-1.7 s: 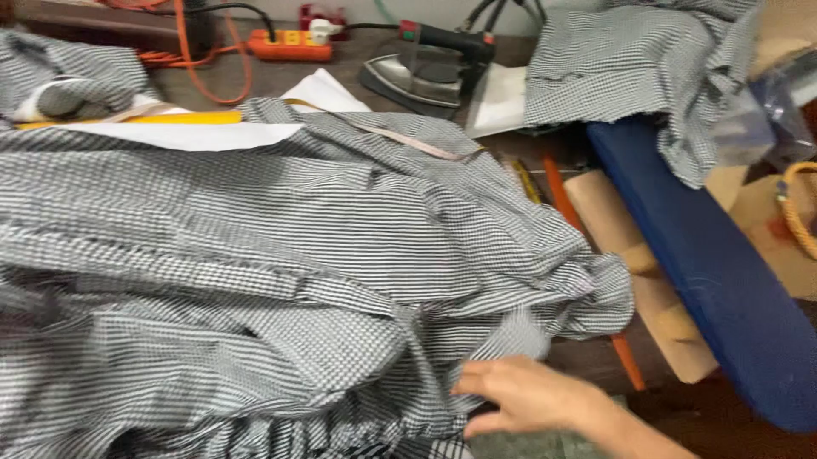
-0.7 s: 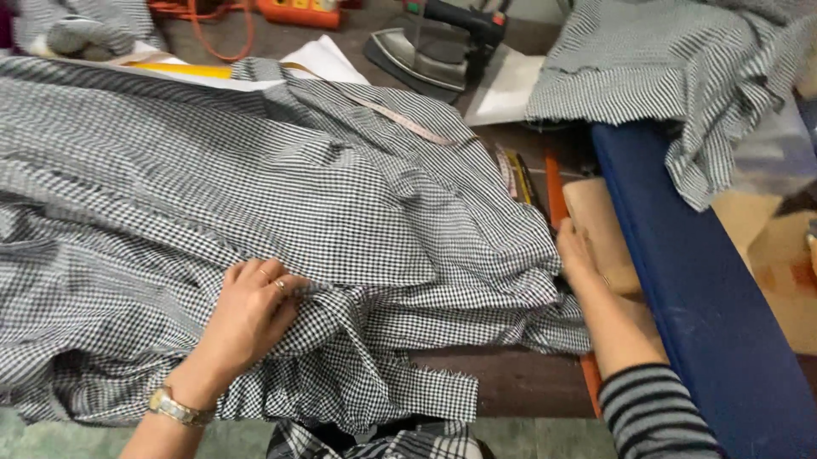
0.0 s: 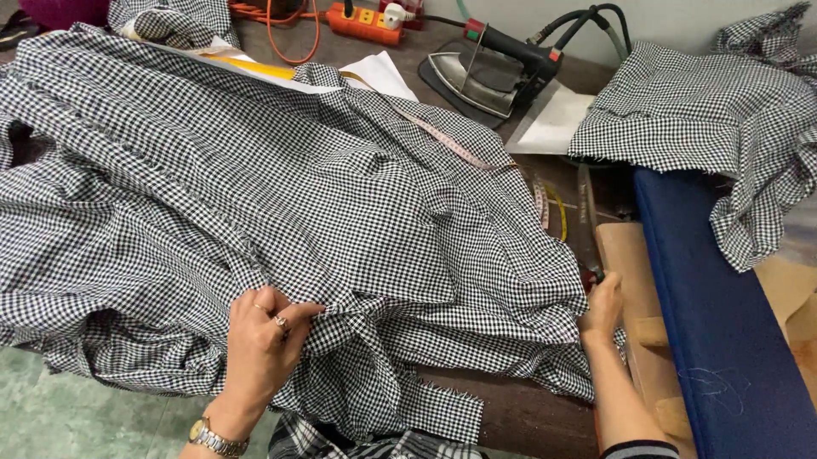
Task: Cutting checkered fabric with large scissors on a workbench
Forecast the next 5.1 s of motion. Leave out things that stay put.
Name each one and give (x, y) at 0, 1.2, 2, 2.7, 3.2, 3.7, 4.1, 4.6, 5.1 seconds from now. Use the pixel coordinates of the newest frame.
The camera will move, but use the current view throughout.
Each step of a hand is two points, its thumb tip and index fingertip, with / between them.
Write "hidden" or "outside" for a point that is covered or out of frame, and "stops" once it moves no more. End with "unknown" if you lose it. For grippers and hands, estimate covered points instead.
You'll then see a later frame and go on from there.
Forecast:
large green-handled scissors: (590, 249) (532, 182) (375, 284) (424, 327) (462, 371) (442, 360) (391, 332) (383, 328) (383, 329)
large black-and-white checkered fabric: (287, 217) (284, 212) (289, 227) (279, 218) (277, 203) stops
left hand: (310, 313)/(321, 303) (319, 299)/(324, 299) (318, 334)/(296, 257) (204, 286)/(195, 226) (260, 286)/(282, 267) (277, 295)/(274, 246) (252, 273)/(253, 241) (256, 273)/(247, 235) (252, 269)/(244, 231)
right hand: (603, 284)/(600, 278) (503, 219)/(511, 208) (359, 317)/(365, 309) (424, 350)/(429, 355) (484, 404)/(477, 364) (465, 389)/(455, 354) (413, 360)/(405, 322) (406, 359)/(399, 320) (406, 362)/(397, 318)

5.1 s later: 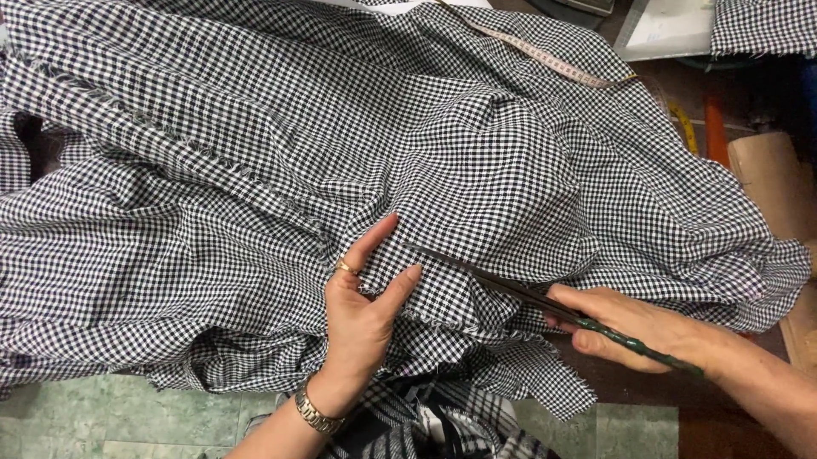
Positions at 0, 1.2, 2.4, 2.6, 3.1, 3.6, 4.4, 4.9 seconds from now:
large green-handled scissors: (546, 306) (559, 305) (547, 318) (545, 317) (541, 316) (542, 316) (646, 281) (619, 247)
large black-and-white checkered fabric: (364, 172) (368, 171) (378, 170) (383, 170) (381, 169) (380, 168) stops
right hand: (585, 342)/(554, 290) (603, 340)/(568, 290) (552, 369)/(574, 314) (551, 368)/(571, 315) (547, 366)/(565, 319) (547, 365)/(564, 323) (609, 309)/(615, 315) (582, 267)/(587, 270)

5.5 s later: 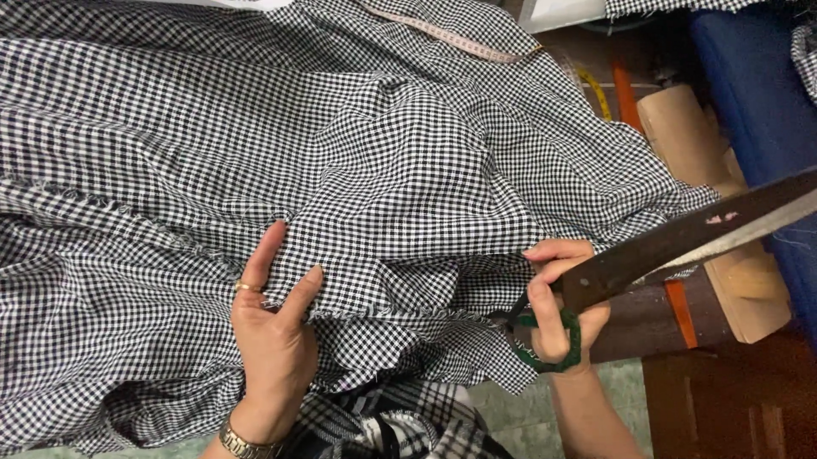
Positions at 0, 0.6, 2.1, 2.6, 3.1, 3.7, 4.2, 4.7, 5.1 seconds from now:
large green-handled scissors: (632, 261) (576, 254) (472, 281) (471, 284) (470, 283) (472, 285) stops
large black-and-white checkered fabric: (274, 179) (261, 185) (237, 181) stops
right hand: (540, 282)/(538, 282) (530, 293)/(527, 286) (505, 308)/(472, 268) (488, 313)/(474, 304) (502, 314)/(471, 270) (500, 316)/(469, 278) (507, 315)/(473, 270) (498, 315)/(472, 285) (490, 316)/(479, 312)

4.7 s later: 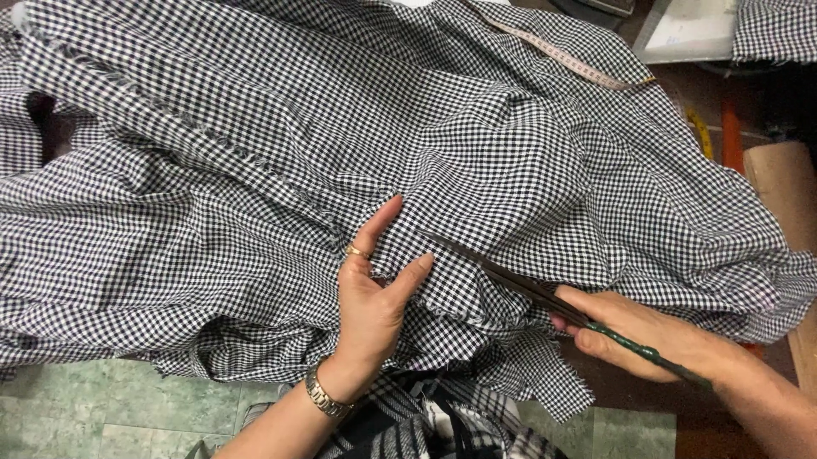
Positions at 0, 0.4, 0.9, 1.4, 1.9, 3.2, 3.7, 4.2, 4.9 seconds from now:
large green-handled scissors: (557, 303) (556, 308) (561, 312) (561, 309) (566, 308) (517, 283) (521, 287) (524, 290) (483, 269)
large black-and-white checkered fabric: (375, 163) (374, 162) (375, 163) (377, 165) (378, 165) (353, 152) (354, 158) (352, 161) (344, 159)
left hand: (432, 257)/(397, 201) (432, 257)/(398, 201) (433, 258)/(400, 202) (434, 256)/(401, 201) (378, 231)/(372, 205) (394, 239)/(341, 183) (396, 241)/(341, 183) (382, 234)/(348, 185) (368, 234)/(315, 178)
right hand: (581, 339)/(555, 304) (571, 338)/(554, 331) (577, 342)/(554, 319) (566, 338)/(564, 336) (581, 337)/(559, 312) (528, 312)/(518, 316) (526, 316)/(521, 320) (527, 316)/(522, 326) (498, 301)/(477, 292)

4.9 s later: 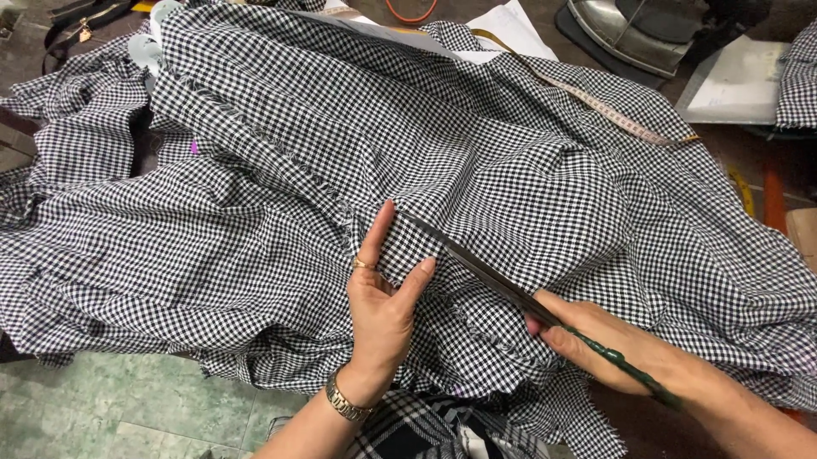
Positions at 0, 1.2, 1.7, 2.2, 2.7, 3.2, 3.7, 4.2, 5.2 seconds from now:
large green-handled scissors: (529, 303) (533, 307) (506, 305) (491, 299) (490, 298) (495, 302) (500, 306) (497, 303) (471, 289)
large black-and-white checkered fabric: (415, 191) (412, 195) (398, 197) (395, 196) (391, 195) (389, 195) (388, 194) (383, 197) (372, 191)
left hand: (430, 260)/(386, 206) (395, 245)/(392, 211) (400, 264)/(344, 202) (400, 269)/(342, 209) (398, 268)/(342, 212) (397, 269)/(344, 213) (344, 228)/(328, 187) (349, 229)/(336, 197) (360, 233)/(319, 190)
right hand: (544, 335)/(520, 325) (534, 334)/(541, 349) (514, 331)/(492, 324) (507, 322)/(472, 311) (492, 322)/(485, 332) (490, 316)/(488, 337) (494, 331)/(508, 340) (497, 331)/(508, 340) (475, 312)/(477, 326)

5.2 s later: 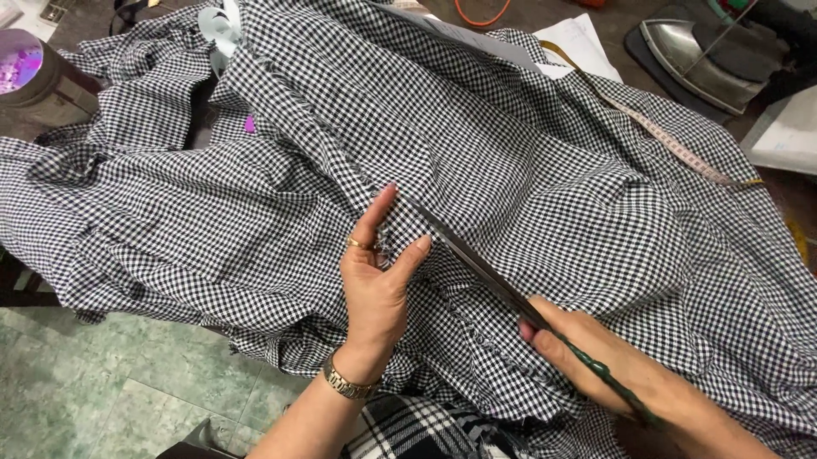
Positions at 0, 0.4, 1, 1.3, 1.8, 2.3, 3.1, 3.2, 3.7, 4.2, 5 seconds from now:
large green-handled scissors: (523, 309) (512, 302) (509, 304) (509, 307) (510, 309) (523, 314) (467, 272) (461, 266) (461, 265) (463, 266) (470, 270)
large black-and-white checkered fabric: (444, 198) (429, 193) (425, 190) (425, 191) (421, 196) (417, 199) (394, 182) (391, 180) stops
left hand: (428, 239)/(390, 190) (418, 239)/(367, 185) (408, 229)/(357, 180) (365, 179)/(307, 139) (376, 202)/(325, 162) (327, 202)/(301, 169) (353, 203)/(318, 155) (354, 204)/(317, 156) stops
right hand: (527, 334)/(525, 347) (508, 325)/(510, 340) (503, 318)/(498, 340) (502, 323)/(511, 343) (504, 326)/(517, 348) (537, 345)/(515, 325) (469, 289)/(470, 311) stops

